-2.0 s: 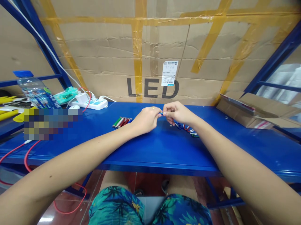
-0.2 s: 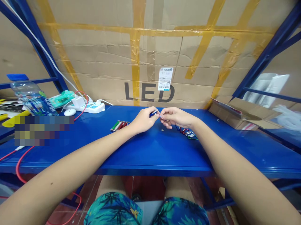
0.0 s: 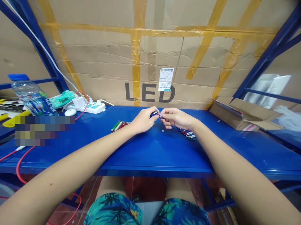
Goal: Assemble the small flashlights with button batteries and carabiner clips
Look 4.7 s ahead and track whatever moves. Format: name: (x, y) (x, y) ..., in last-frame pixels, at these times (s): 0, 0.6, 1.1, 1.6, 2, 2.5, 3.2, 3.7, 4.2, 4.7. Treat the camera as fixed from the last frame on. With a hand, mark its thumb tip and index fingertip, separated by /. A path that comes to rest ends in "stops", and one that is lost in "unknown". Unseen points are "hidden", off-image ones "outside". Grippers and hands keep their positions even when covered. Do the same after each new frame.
blue mini flashlight: (154, 114) (154, 113) (153, 113) (155, 114) (154, 114) (150, 108) (155, 113) (157, 115) stops
blue carabiner clip: (161, 117) (160, 116) (160, 116) (162, 113) (160, 113) (163, 110) hidden hidden hidden hidden
left hand: (158, 115)/(158, 117) (157, 114)/(154, 117) (157, 115)/(155, 117) (158, 115)/(157, 116) (157, 113)/(155, 116) (151, 109)/(152, 107) (159, 114)/(161, 110) (146, 93)/(157, 104) stops
right hand: (161, 116)/(163, 117) (158, 115)/(162, 115) (157, 115)/(163, 115) (164, 112)/(165, 114) (162, 113)/(162, 116) (164, 112)/(165, 113) (158, 114)/(159, 121) (156, 116)/(158, 121) (156, 118)/(158, 122) (156, 116)/(157, 119)

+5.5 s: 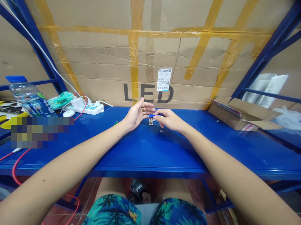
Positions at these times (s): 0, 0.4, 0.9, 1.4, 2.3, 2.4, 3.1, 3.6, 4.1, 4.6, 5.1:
blue mini flashlight: (155, 116) (155, 116) (157, 116) (156, 115) (155, 114) (156, 114) (156, 111) (156, 112) (155, 111) (152, 106) (153, 112)
left hand: (144, 95)/(154, 106) (144, 96)/(153, 106) (144, 96)/(153, 107) (143, 95)/(154, 107) (158, 113)/(156, 114) (158, 112)/(155, 113) (154, 108)/(152, 111) (156, 110)/(151, 113) (150, 111)/(150, 111) (147, 106)/(148, 107) (147, 112)/(149, 111)
right hand: (153, 117)/(154, 120) (154, 117)/(154, 120) (158, 115)/(158, 118) (157, 116)/(157, 119) (156, 115)/(157, 117) (156, 116)/(156, 115) (161, 109)/(163, 108) (162, 109)/(163, 108) (164, 110)/(164, 108) (162, 108)/(163, 110) (163, 112)/(161, 113)

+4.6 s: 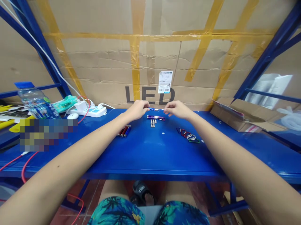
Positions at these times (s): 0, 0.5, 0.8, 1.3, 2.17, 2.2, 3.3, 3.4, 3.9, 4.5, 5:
blue mini flashlight: (154, 109) (155, 115) (156, 115) (155, 116) stops
blue carabiner clip: (165, 109) (164, 115) (164, 115) (162, 116) hidden hidden (161, 117) stops
blue mini flashlight body: (128, 131) (128, 131) (128, 131) (128, 131) (128, 131) (128, 131) (128, 131) (128, 131) (128, 131) (130, 132) (150, 122)
left hand: (149, 109)/(150, 110) (149, 114)/(151, 114) (149, 114)/(153, 115) (151, 115)/(154, 115) (150, 115)/(154, 116) (150, 115)/(154, 116) (129, 122)/(135, 123) (128, 123)/(135, 124) (128, 124)/(135, 125) (129, 124)/(135, 125) (138, 124)/(142, 125)
right hand: (164, 111)/(165, 113) (164, 114)/(163, 115) (164, 115)/(162, 116) (164, 115)/(159, 115) (163, 116)/(157, 116) (163, 116)/(157, 115) (134, 139)/(126, 134) (132, 140)/(125, 133) (133, 139)/(125, 132) (135, 137)/(132, 134) (143, 137)/(144, 137)

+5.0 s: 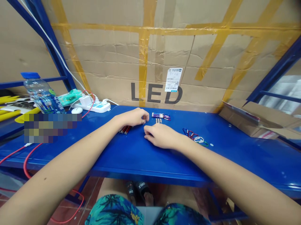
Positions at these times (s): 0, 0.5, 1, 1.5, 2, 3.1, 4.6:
blue mini flashlight body: (156, 121) (175, 113) (172, 116) (172, 114) (171, 121) (167, 125) (167, 124)
left hand: (143, 122)/(147, 123) (155, 124)/(158, 125) (158, 129)/(161, 128) (162, 132)/(164, 135) (159, 129)/(160, 133) (158, 130)/(159, 132) (160, 133)/(164, 135)
right hand: (148, 136)/(149, 136) (178, 116)/(173, 115) (175, 118)/(170, 117) (174, 119)/(172, 116) (171, 126)/(168, 122) (169, 129)/(166, 130) (169, 127)/(165, 128)

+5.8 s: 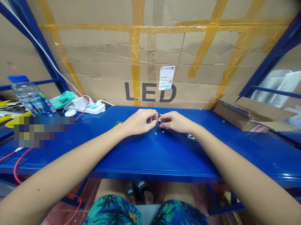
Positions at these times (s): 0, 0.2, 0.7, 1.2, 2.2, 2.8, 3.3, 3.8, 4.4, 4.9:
blue mini flashlight body: (160, 121) (160, 122) (160, 122) (159, 122) (136, 101) (147, 108) (150, 113) (151, 114) (148, 116) (151, 115)
small flashlight end cap: hidden hidden hidden hidden hidden (158, 107) (155, 111) (154, 113) stops
silver button battery: (156, 133) (155, 133) (156, 125) (158, 121) hidden hidden hidden hidden hidden hidden
left hand: (155, 122)/(156, 123) (154, 131)/(157, 133) (154, 127)/(156, 128) (157, 121)/(160, 123) (137, 94)/(139, 94) (149, 108)/(150, 110) (155, 114)/(154, 115) (151, 110)/(151, 119) (154, 117)/(151, 117) (156, 117)/(152, 117)
right hand: (161, 126)/(159, 127) (162, 125)/(159, 126) (162, 125)/(159, 127) (161, 126)/(158, 126) (141, 122)/(139, 124) (158, 107)/(159, 110) (157, 111)/(156, 113) (156, 113)/(155, 119) (157, 116)/(157, 122) (159, 117)/(159, 123)

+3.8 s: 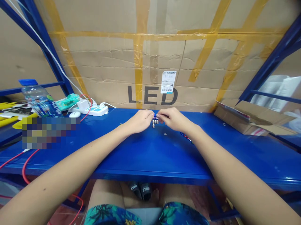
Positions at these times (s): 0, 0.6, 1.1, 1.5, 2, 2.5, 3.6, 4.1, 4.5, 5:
blue mini flashlight body: (154, 117) (152, 119) (154, 118) (155, 119) (155, 120) (158, 120) (155, 122) (155, 121) (158, 121) (162, 123)
small flashlight end cap: (157, 116) (157, 118) (158, 118) (159, 118) (158, 120) (160, 120) (158, 120) (159, 121) (162, 121) (164, 123)
left hand: (154, 114)/(154, 122) (157, 120)/(154, 120) (159, 120)/(155, 120) (156, 116)/(155, 118) (157, 121)/(155, 122) (157, 120)/(158, 124) (157, 119)/(156, 127) (159, 123)/(157, 127) (160, 123)/(161, 125) (158, 125)/(159, 126)
right hand: (159, 116)/(158, 122) (160, 119)/(160, 125) (162, 119)/(162, 126) (161, 119)/(160, 125) (159, 122)/(162, 126) (161, 122)/(162, 125) (162, 120)/(161, 126) (161, 121)/(164, 127) (162, 122)/(166, 125) (166, 126)/(166, 126)

